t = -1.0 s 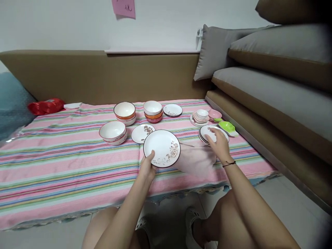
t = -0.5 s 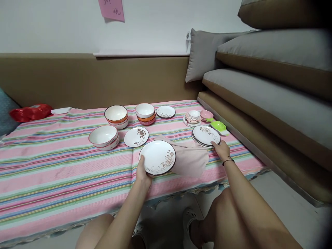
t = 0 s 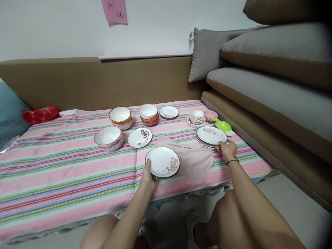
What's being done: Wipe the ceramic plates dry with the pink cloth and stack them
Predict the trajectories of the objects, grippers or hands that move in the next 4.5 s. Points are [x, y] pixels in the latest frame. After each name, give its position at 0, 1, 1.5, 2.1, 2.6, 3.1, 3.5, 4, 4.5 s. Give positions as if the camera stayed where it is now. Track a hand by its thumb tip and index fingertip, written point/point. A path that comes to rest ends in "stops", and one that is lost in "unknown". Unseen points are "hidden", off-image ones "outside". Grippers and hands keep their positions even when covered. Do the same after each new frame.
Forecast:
white floral plate with dark rim: [202, 139] [178, 151] [166, 161] [165, 163] [165, 159] [163, 156] [163, 161] stops
left hand: [150, 159]/[154, 159] [151, 157]/[151, 161] [153, 167]/[151, 166] [153, 169]/[151, 165] [153, 162]/[152, 162] [150, 159]/[149, 161] [148, 164]/[149, 160] [148, 161]/[148, 161] [149, 164]/[150, 165]

